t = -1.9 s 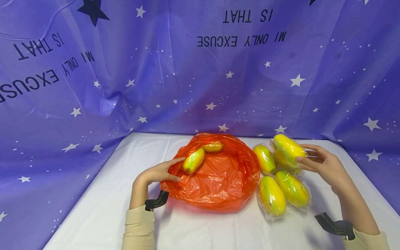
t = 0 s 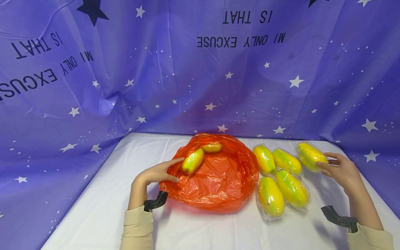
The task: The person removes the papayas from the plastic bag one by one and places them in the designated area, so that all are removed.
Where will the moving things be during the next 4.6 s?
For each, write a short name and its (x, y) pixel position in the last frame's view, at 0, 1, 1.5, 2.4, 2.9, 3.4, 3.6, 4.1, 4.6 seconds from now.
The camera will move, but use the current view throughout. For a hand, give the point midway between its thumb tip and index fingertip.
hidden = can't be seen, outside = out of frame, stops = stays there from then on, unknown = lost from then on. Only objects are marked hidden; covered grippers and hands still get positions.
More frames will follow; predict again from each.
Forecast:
right hand: (321, 159) (320, 164) (319, 164) (318, 157) (302, 153) (276, 156) (268, 156) (249, 157) (232, 161)

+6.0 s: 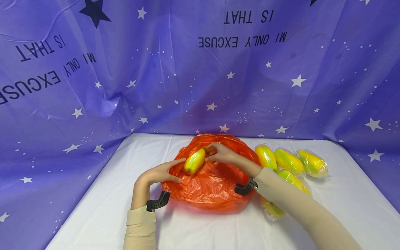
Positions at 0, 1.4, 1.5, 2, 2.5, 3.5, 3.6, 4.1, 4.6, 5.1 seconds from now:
plastic-wrapped yellow-green papaya: (195, 161) (194, 161) (195, 161) (195, 162) (197, 163) (208, 165) (210, 165) (216, 164) (222, 163) (234, 164)
right hand: (204, 155) (195, 155) (195, 155) (196, 156) (198, 159) (208, 159) (210, 160) (219, 157) (225, 158) (237, 158)

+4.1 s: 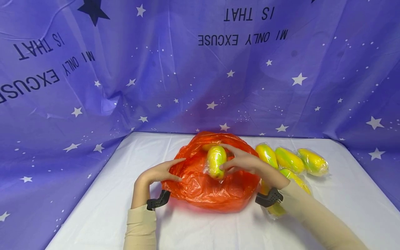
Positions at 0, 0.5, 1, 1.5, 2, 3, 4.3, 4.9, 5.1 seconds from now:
plastic-wrapped yellow-green papaya: (216, 162) (223, 162) (234, 163) (245, 165) (255, 165) (278, 166) (309, 170) (320, 171) (327, 174)
right hand: (219, 156) (226, 157) (238, 157) (250, 160) (260, 160) (285, 163) (319, 167) (330, 166) (335, 166)

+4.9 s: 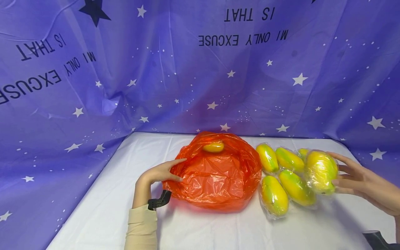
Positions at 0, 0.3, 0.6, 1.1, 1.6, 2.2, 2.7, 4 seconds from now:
plastic-wrapped yellow-green papaya: (321, 172) (328, 174) (330, 178) (328, 181) (324, 184) (321, 188) stops
right hand: (331, 166) (336, 166) (338, 170) (336, 173) (330, 176) (330, 181) (330, 183) (327, 175)

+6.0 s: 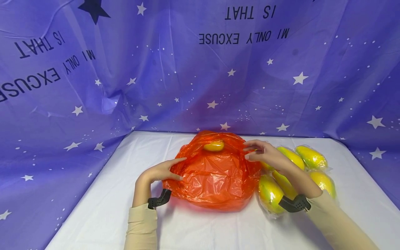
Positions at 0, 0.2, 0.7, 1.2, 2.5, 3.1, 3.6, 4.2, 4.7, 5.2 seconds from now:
smooth yellow papaya: (214, 146) (214, 146) (214, 146) (214, 146) (213, 146) (213, 148) (212, 148) (211, 152) (213, 156) (215, 162)
right hand: (244, 152) (238, 151) (227, 148) (222, 147) (216, 145) (215, 148) (213, 146) (216, 148) (218, 154) (222, 160)

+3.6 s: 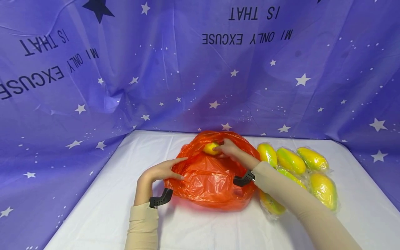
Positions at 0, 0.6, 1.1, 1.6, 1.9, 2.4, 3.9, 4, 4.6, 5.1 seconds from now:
smooth yellow papaya: (213, 149) (212, 152) (214, 157) (216, 162) (219, 164) (230, 161) (264, 158) (267, 158) (283, 154) (295, 155)
right hand: (215, 147) (218, 148) (220, 155) (223, 161) (228, 162) (239, 160) (275, 159) (278, 159) (296, 158) (309, 159)

